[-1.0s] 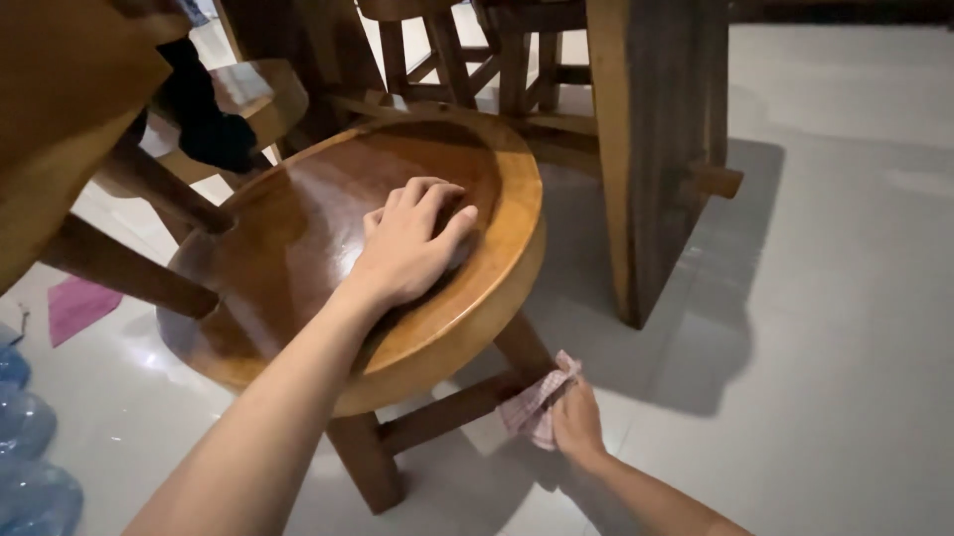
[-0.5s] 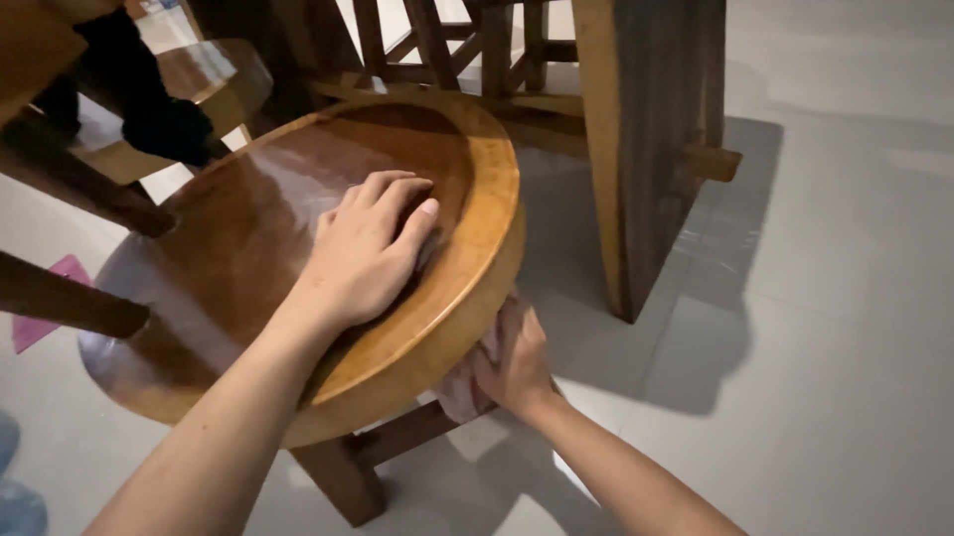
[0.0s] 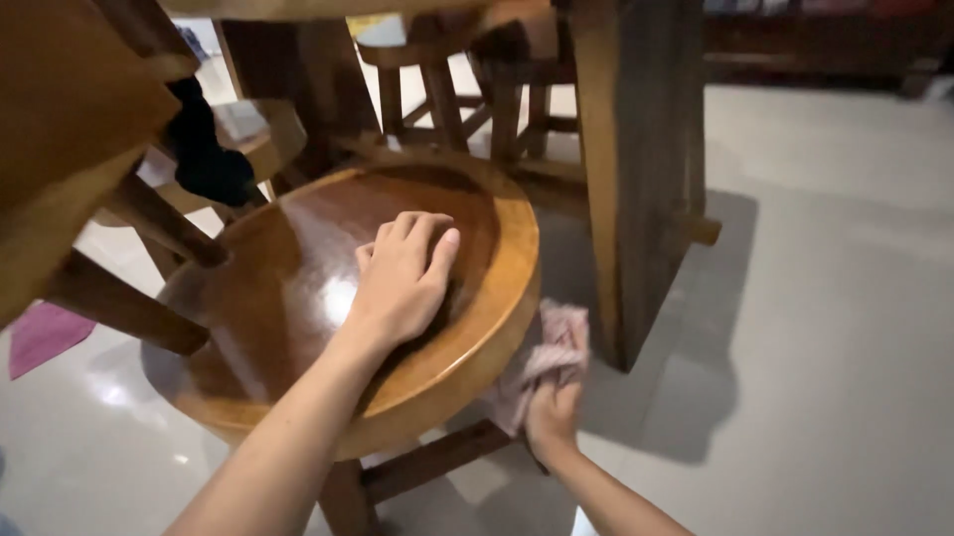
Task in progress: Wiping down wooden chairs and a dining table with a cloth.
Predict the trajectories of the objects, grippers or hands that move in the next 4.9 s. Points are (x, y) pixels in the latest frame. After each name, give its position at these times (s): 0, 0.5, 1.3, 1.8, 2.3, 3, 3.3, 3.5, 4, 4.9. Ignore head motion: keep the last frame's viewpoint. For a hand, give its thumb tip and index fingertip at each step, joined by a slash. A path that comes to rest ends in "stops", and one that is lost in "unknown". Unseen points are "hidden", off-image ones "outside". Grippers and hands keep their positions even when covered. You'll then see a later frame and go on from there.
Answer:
red and white checkered cloth: (546, 357) (312, 372) (315, 315) (394, 236) (440, 212) (501, 218) (461, 229) (446, 222) hidden hidden
wooden chair with round seat: (320, 305) (320, 305) (325, 272) (357, 231) (366, 217) (364, 196) (340, 179) (324, 162) stops
left hand: (451, 239)/(447, 222) (205, 413)/(181, 389) (50, 176)/outside (252, 89)/outside (313, 57)/outside (344, 40)/outside (321, 97)/(234, 0) (247, 120)/(278, 121) unknown
right hand: (551, 360)/(579, 324) (270, 446)/(217, 439) (265, 410)/(292, 311) (359, 277)/(378, 240) (404, 233)/(411, 202) (433, 176)/(441, 179) (436, 232)/(444, 224) (441, 137)/(438, 152) unknown

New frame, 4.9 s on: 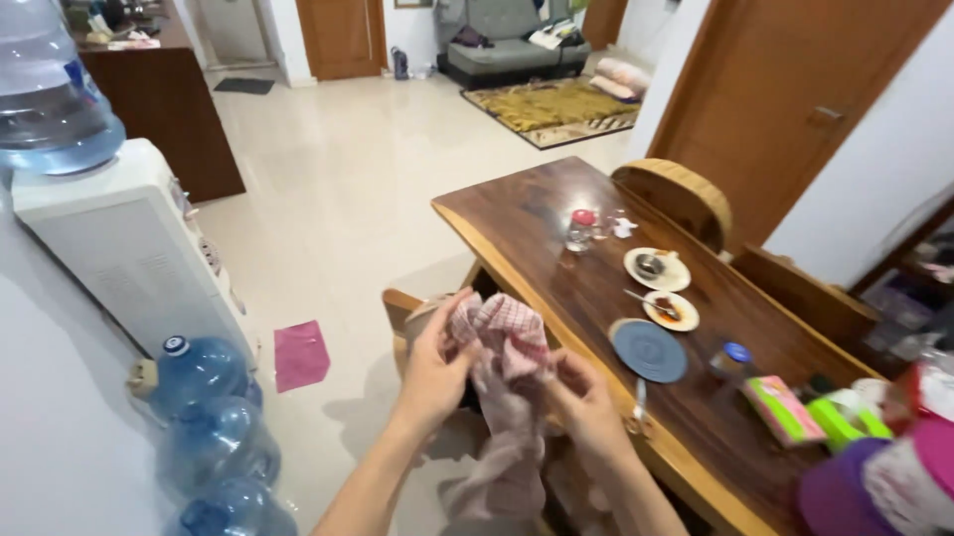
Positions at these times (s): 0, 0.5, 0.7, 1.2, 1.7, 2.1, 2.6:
red and white checkered cloth: (504, 387) (411, 191) (418, 165) (389, 124) (374, 93) (384, 71) (381, 80)
left hand: (479, 343)/(473, 292) (385, 178)/(379, 163) (358, 147)/(357, 129) (329, 87)/(329, 91) (316, 66)/(311, 57) (336, 43)/(334, 41) (365, 55)/(366, 58)
right hand: (539, 379)/(530, 366) (474, 159)/(466, 161) (474, 114)/(465, 106) (447, 71)/(442, 75) (443, 55)/(439, 55) (453, 47)/(450, 47) (421, 57)/(416, 59)

